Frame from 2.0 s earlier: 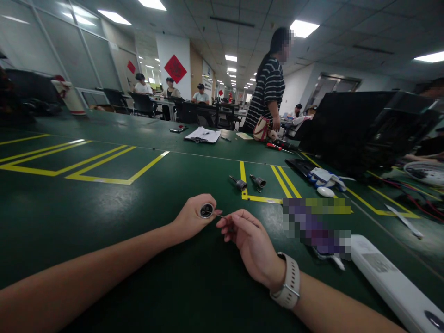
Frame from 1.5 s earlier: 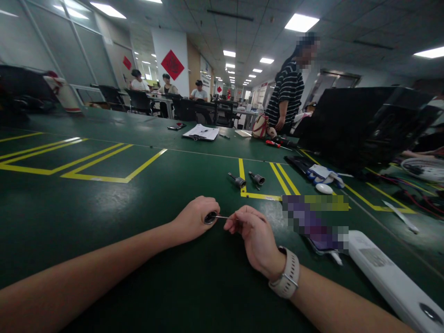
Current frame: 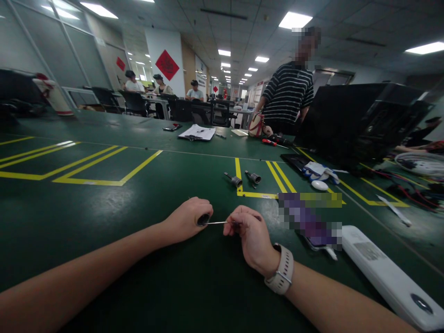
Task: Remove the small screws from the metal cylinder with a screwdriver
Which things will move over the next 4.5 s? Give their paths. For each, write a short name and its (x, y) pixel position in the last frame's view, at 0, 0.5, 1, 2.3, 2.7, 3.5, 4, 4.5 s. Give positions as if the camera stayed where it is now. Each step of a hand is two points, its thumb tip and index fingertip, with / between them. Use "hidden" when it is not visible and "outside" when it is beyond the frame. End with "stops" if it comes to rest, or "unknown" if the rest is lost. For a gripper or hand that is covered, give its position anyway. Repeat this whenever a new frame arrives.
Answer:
purple-handled screwdriver: (232, 222) (233, 223) (236, 223) (228, 233) (227, 220) (227, 221) (228, 234) (227, 219)
right hand: (233, 216)/(232, 223) (234, 217)/(233, 224) (235, 217)/(236, 225) (218, 229)/(217, 237) (225, 216)/(223, 225) (225, 215)/(226, 223) (218, 229)/(217, 239) (228, 214)/(227, 222)

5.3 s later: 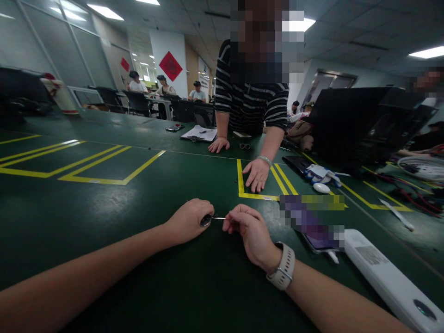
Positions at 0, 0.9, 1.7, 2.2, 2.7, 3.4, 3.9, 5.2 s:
purple-handled screwdriver: (232, 219) (242, 219) (241, 222) (232, 227) (229, 229) (232, 223) (232, 222) (240, 213)
right hand: (230, 214)/(231, 220) (240, 213)/(240, 221) (236, 216)/(239, 228) (226, 224)/(224, 234) (219, 227)/(216, 233) (221, 221)/(218, 229) (223, 218)/(220, 226) (237, 209)/(237, 215)

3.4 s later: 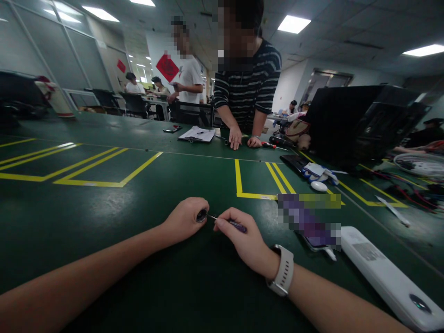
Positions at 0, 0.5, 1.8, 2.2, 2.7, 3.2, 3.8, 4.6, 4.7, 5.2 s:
metal cylinder: (201, 216) (202, 218) (206, 217) (203, 217) (183, 186) (183, 186) (204, 209) (211, 212) (211, 216) (215, 225)
purple-handled screwdriver: (229, 223) (228, 222) (237, 213) (246, 207) (216, 207) (215, 278) (258, 229) (257, 250) (258, 250) (260, 242)
left hand: (204, 216)/(205, 218) (205, 217)/(205, 220) (208, 216)/(209, 220) (205, 213)/(206, 217) (199, 189)/(185, 189) (201, 187)/(189, 190) (209, 217)/(209, 200) (214, 220)/(217, 204) (214, 221)/(217, 204) (218, 233)/(222, 213)
right hand: (218, 221)/(215, 230) (220, 218)/(217, 226) (234, 209)/(234, 215) (243, 202)/(243, 209) (207, 212)/(204, 204) (219, 298)/(192, 294) (249, 225)/(249, 232) (236, 247)/(241, 264) (237, 245)/(241, 262) (250, 242)/(243, 246)

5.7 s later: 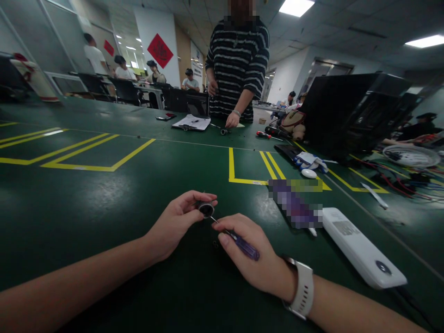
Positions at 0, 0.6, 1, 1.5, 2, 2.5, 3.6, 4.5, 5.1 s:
purple-handled screwdriver: (234, 238) (231, 248) (248, 226) (246, 228) (245, 243) (240, 243) (249, 228) (252, 232) (240, 230)
left hand: (208, 212)/(212, 201) (210, 209)/(212, 204) (209, 208)/(210, 202) (208, 209)/(209, 196) (209, 214)/(213, 197) (213, 220)/(219, 200) (209, 217)/(210, 199) (211, 214)/(212, 200) (208, 205)/(206, 195)
right hand: (222, 240)/(212, 231) (219, 249)/(208, 243) (237, 217)/(232, 231) (233, 215)/(233, 235) (227, 229)/(232, 256) (228, 236)/(222, 239) (239, 209)/(243, 230) (241, 218)/(234, 238) (225, 225)/(218, 233)

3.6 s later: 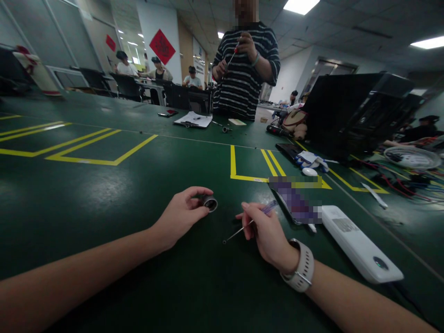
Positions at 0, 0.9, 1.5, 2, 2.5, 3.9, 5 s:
metal cylinder: (210, 204) (212, 205) (207, 198) (208, 200) (208, 200) (202, 193) (193, 201)
purple-handled screwdriver: (251, 221) (254, 224) (242, 222) (244, 227) (243, 237) (236, 231) (230, 205)
small screw: (224, 241) (224, 241) (224, 241) (224, 241) (212, 213) hidden hidden
left hand: (211, 210)/(213, 193) (214, 207)/(214, 194) (211, 198)/(209, 189) (212, 199)/(211, 190) (213, 199)/(212, 190) (208, 195)/(207, 182) (206, 203)/(198, 205)
right hand: (241, 202)/(244, 223) (243, 211)/(237, 229) (228, 217)/(220, 225) (231, 223)/(227, 239) (233, 232)/(223, 239) (227, 233)/(217, 228) (231, 197)/(223, 202)

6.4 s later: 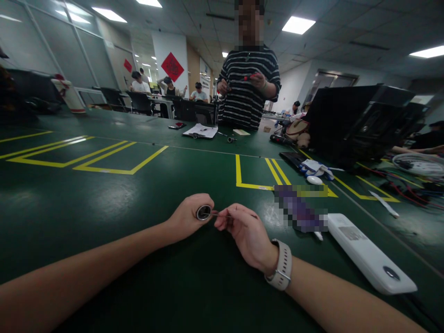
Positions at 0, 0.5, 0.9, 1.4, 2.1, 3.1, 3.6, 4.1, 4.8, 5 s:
left hand: (214, 212)/(207, 217) (213, 215)/(210, 219) (214, 214)/(210, 218) (213, 214)/(210, 216) (213, 215)/(208, 218) (215, 215)/(206, 215) (216, 220)/(210, 221) (216, 221)/(210, 223) (211, 214)/(210, 207) (214, 213)/(211, 208)
right hand: (230, 209)/(224, 216) (231, 211)/(225, 217) (228, 213)/(220, 224) (232, 209)/(227, 217) (233, 210)/(229, 220) (228, 217)/(224, 229) (230, 215)/(228, 228) (230, 211)/(230, 227) (236, 206)/(235, 218) (233, 209)/(232, 218)

